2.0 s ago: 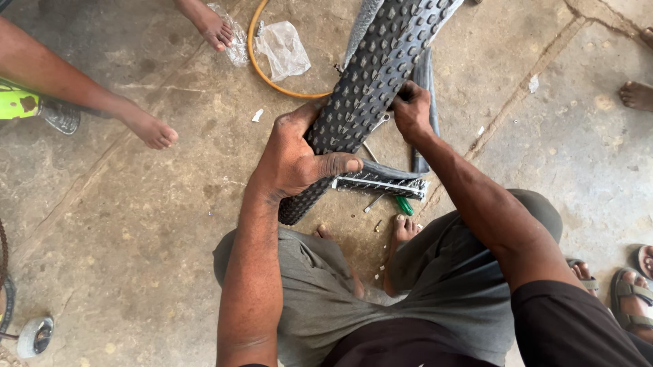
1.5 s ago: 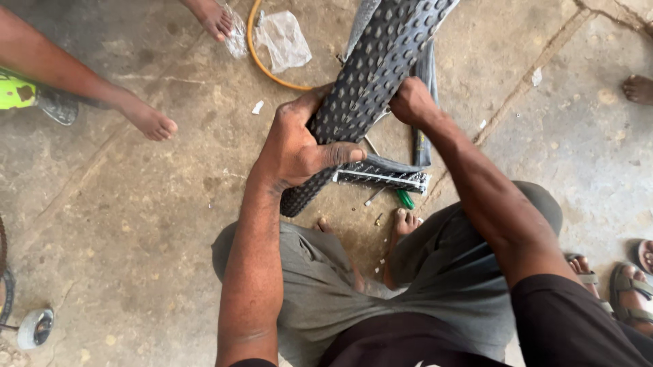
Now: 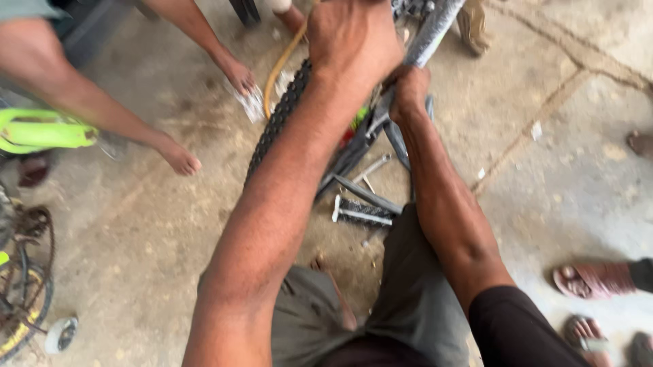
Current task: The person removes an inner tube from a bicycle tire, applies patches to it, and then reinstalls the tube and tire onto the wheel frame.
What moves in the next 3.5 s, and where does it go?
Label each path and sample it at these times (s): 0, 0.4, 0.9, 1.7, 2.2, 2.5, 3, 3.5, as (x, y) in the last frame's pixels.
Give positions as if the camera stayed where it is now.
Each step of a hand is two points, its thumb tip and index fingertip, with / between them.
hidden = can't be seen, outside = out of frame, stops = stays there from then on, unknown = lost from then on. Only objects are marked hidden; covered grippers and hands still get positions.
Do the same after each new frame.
bicycle wheel with knobby black tire: (332, 114) (318, 127) (332, 121) (324, 132) (296, 153) (263, 162) (253, 178) (175, 232)
plastic-wrapped bicycle frame with fork and handlebar: (434, 29) (430, 30) (419, 20) (407, 20) (434, 47) (391, 50) (420, 39) (375, 27)
left hand: (389, 20)/(378, 5) (390, 8)/(386, 5) (353, 45)/(335, 4) (342, 32)/(339, 3) (242, 135)/(185, 97) (174, 159)/(130, 143) (168, 223)/(122, 207) (78, 321)/(13, 330)
right hand: (396, 69)/(395, 69) (391, 69)/(391, 73) (380, 80)/(372, 86) (369, 81)/(361, 87) (401, 69)/(402, 67) (367, 66)/(365, 66) (404, 47)/(401, 50) (366, 54)/(370, 59)

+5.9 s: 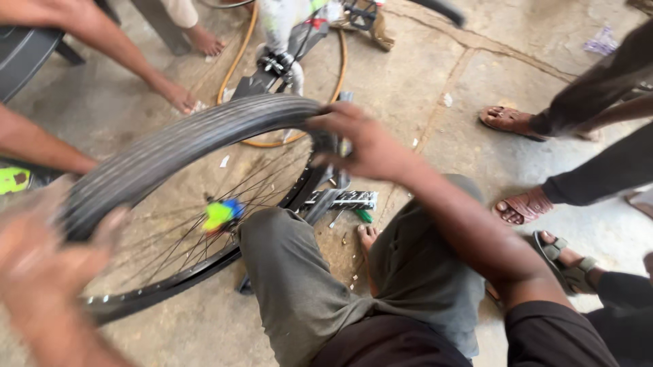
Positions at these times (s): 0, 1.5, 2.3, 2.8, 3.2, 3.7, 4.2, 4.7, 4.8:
bicycle wheel with knobby black tire: (199, 204) (430, 122) (540, 153) (514, 155) (500, 145) (514, 148) (494, 123) (516, 132) (506, 127)
left hand: (154, 197)/(91, 180) (324, 139)/(301, 98) (424, 190)/(436, 178) (423, 144)/(420, 126) (320, 124)/(325, 106) (303, 133)/(301, 113) (437, 128)/(447, 155) (486, 149)/(479, 144) (483, 154)/(477, 139)
right hand: (322, 160)/(314, 125) (573, 130)/(584, 114) outside (633, 66)/(641, 62) (596, 65)/(600, 61) (583, 69)/(587, 70) (625, 83)/(633, 76) (644, 85)/(594, 72) (626, 78)/(576, 63)

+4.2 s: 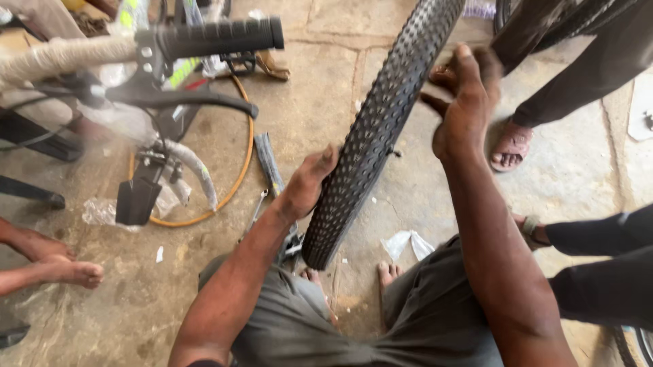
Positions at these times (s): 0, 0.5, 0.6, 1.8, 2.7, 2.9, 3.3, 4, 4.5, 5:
bicycle wheel with knobby black tire: (380, 122) (401, 123) (393, 121) (402, 118) (360, 126) (363, 121) (387, 137) (389, 135) (400, 146) (365, 133)
left hand: (332, 148)/(357, 164) (379, 150)/(379, 144) (380, 156)/(377, 139) (319, 3)/(314, 23) (343, 55)/(339, 85) (340, 50)/(340, 59) (370, 167)/(357, 136) (384, 142)/(352, 109) (386, 154)/(366, 120) (287, 78)/(277, 94)
right hand: (462, 53)/(468, 42) (477, 48)/(437, 51) (462, 47)/(421, 48) (472, 54)/(427, 54) (355, 171)/(338, 151) (348, 205)/(335, 184) (446, 94)/(409, 78) (401, 126)/(399, 107) (441, 89)/(429, 83) (329, 235)/(326, 232)

